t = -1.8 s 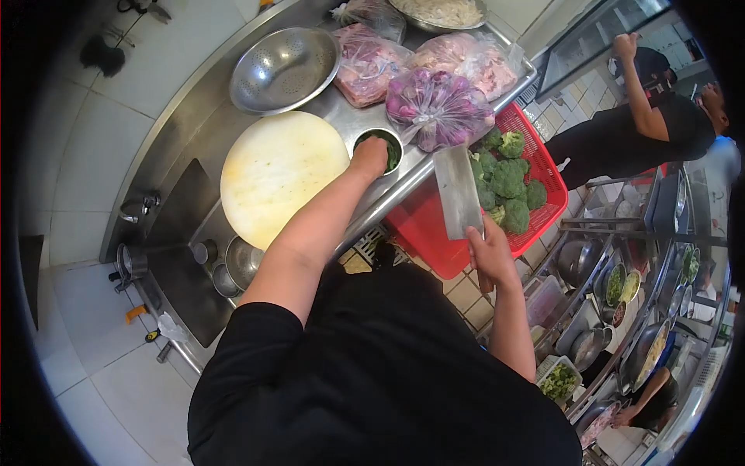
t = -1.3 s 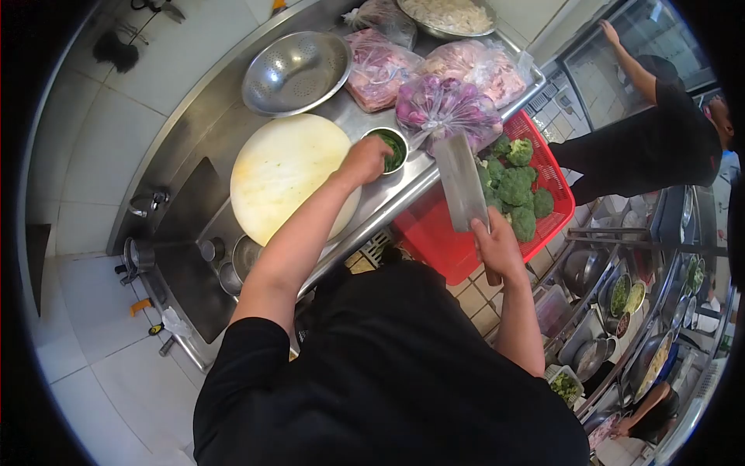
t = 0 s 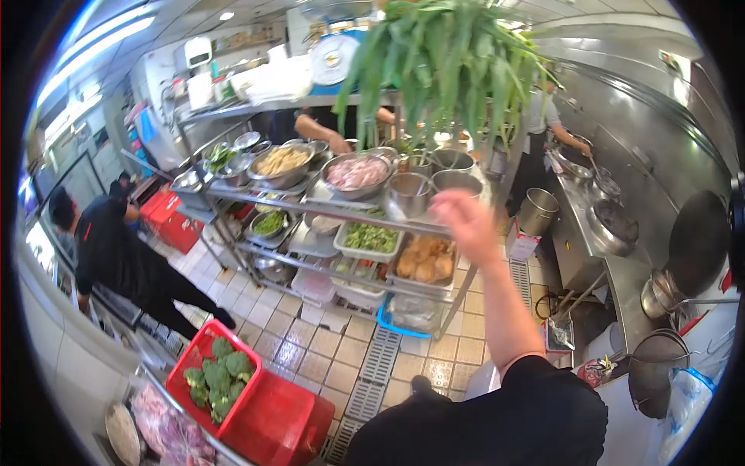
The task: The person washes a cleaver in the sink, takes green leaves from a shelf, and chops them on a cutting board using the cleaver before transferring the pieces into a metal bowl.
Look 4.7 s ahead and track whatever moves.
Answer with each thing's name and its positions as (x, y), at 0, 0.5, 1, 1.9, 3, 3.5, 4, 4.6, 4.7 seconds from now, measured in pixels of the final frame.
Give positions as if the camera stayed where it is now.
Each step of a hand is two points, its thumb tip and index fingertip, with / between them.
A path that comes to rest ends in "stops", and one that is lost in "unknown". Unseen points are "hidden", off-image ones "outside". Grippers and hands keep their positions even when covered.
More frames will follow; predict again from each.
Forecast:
left hand: (200, 461)/(194, 458) (238, 233)/(232, 218) (310, 143)/(292, 127) (358, 56)/(361, 55) (398, 29)/(411, 23) (412, 17)/(419, 13) (397, 34)/(409, 28) (396, 37)/(402, 30) (395, 38)/(398, 32)
right hand: (440, 209)/(436, 203) (568, 23)/(562, 15) (489, 23)/(477, 16) (337, 13)/(343, 10) (369, 4)/(377, 4) (383, 24)/(390, 22) (404, 21)/(412, 24) (393, 23)/(402, 22) (396, 24)/(405, 22)

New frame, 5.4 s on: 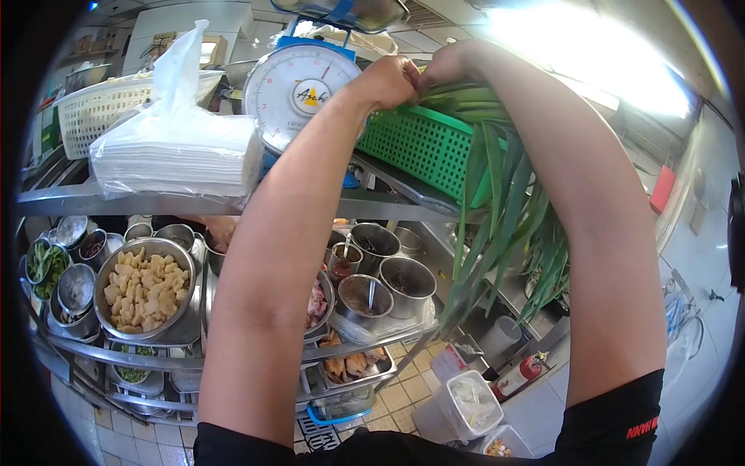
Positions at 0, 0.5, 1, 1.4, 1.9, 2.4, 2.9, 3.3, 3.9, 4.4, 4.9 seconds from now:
left hand: (413, 102)/(416, 86) (417, 103)/(415, 78) (418, 104)/(414, 75) (421, 102)/(411, 89) (421, 103)/(416, 94) (424, 100)/(427, 95) (420, 101)/(419, 93) (426, 101)/(425, 91) outside/(380, 464) outside unknown
right hand: (424, 98)/(431, 93) (438, 95)/(433, 93) (430, 97)/(437, 94) (429, 97)/(427, 90) (432, 99)/(433, 97) (442, 93)/(449, 89) (449, 92)/(440, 82) (473, 30)/(477, 30) outside outside outside

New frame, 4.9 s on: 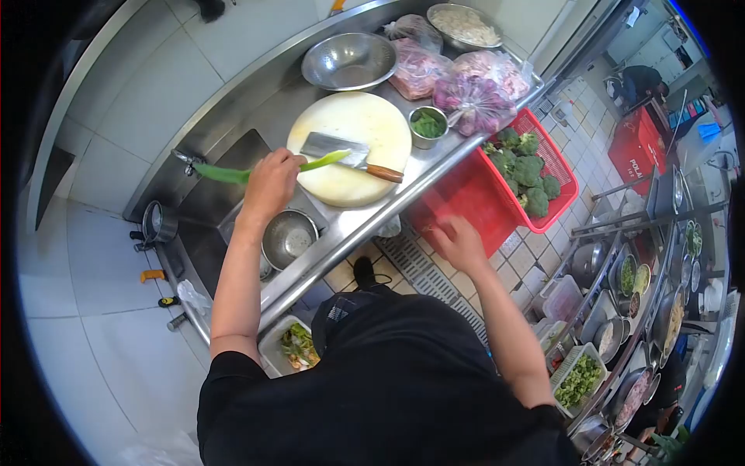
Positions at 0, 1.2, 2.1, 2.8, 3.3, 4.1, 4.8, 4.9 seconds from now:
cleaver with wooden handle: (348, 156) (353, 162) (357, 175) (342, 162) (347, 169) (333, 161) (350, 182) (361, 190)
long green leek leaf: (272, 171) (309, 169) (305, 169) (307, 169) stops
left hand: (300, 174)/(306, 167) (341, 182)/(333, 174) (336, 181)/(334, 175) (338, 183)/(339, 176) (342, 185)/(340, 183) (330, 186)/(329, 181) (336, 186)/(335, 182) (336, 187)/(335, 183)
right hand: (442, 234)/(444, 223) (385, 186)/(387, 181) (395, 197)/(394, 193) (373, 177)/(374, 174) (378, 186)/(379, 183) (366, 183)/(366, 178) (378, 200)/(380, 195) (391, 209)/(392, 204)

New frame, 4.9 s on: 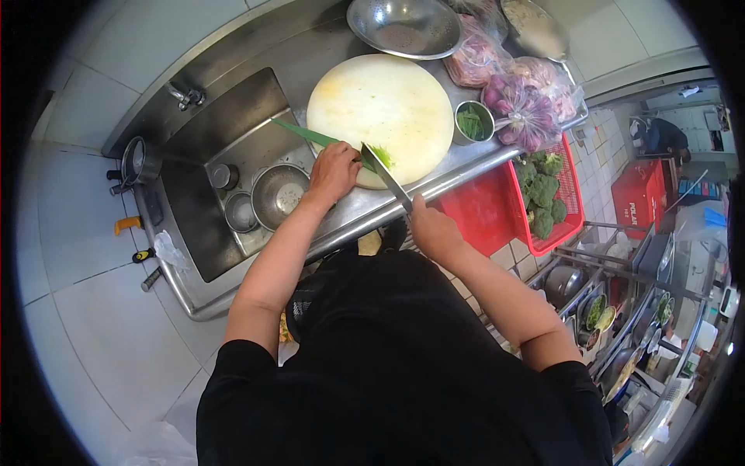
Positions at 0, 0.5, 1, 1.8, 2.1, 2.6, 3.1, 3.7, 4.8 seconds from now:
cleaver with wooden handle: (391, 182) (385, 177) (383, 177) (359, 141) (382, 182) (382, 183) (356, 147) (355, 146) (364, 168)
long green leek leaf: (329, 142) (335, 145) (325, 140) (350, 159) (353, 158) (369, 156) (352, 161) (357, 166) (368, 155)
left hand: (359, 165)/(358, 160) (361, 167)/(360, 161) (347, 159)/(347, 154) (347, 162)/(347, 158) (345, 163)/(346, 158) (351, 168)/(349, 162) (344, 163)/(345, 159) (349, 166)/(350, 163) (338, 159)/(340, 154)
right hand: (418, 210)/(418, 203) (411, 205)/(411, 195) (411, 205)/(410, 197) (387, 169)/(389, 163) (410, 209)/(411, 204) (413, 213)/(414, 206) (384, 178)/(387, 171) (387, 175)/(388, 169) (400, 201)/(399, 194)

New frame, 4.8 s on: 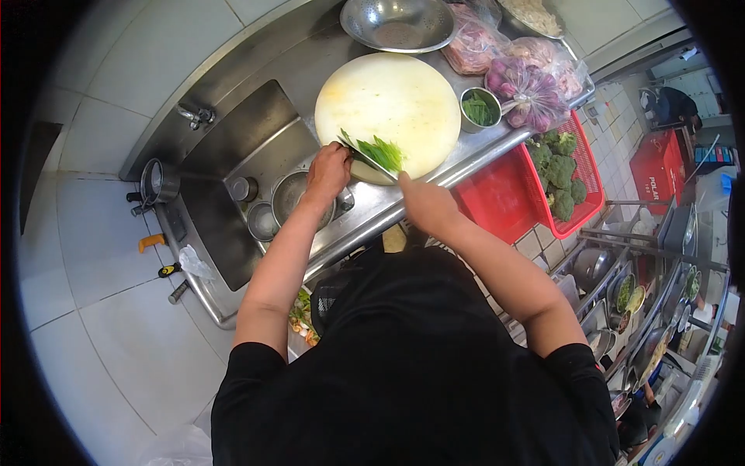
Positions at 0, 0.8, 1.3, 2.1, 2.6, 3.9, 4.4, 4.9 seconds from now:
cleaver with wooden handle: (376, 165) (387, 176) (447, 178) (509, 139) (499, 134) (415, 129) stops
small metal bowl of chopped greens: (480, 110) (480, 110) (480, 110) (480, 110) (480, 110) (479, 113) (556, 222) (558, 322)
long green leek leaf: (380, 153) (380, 152) (383, 156) (447, 124) (486, 107) (481, 112) (559, 223) (563, 325)
left hand: (350, 160)/(351, 154) (350, 161)/(350, 158) (369, 156)/(373, 132) (493, 97)/(496, 87) (453, 67)/(455, 60) (302, 146)/(301, 143) (396, 133)/(398, 123) (529, 267)/(530, 256)
right hand: (414, 193)/(413, 187) (419, 203)/(421, 196) (456, 198)/(453, 194) (508, 159)/(505, 157) (514, 177)/(515, 165) (483, 138)/(488, 132) (543, 246)/(553, 247) (545, 340)/(552, 341)

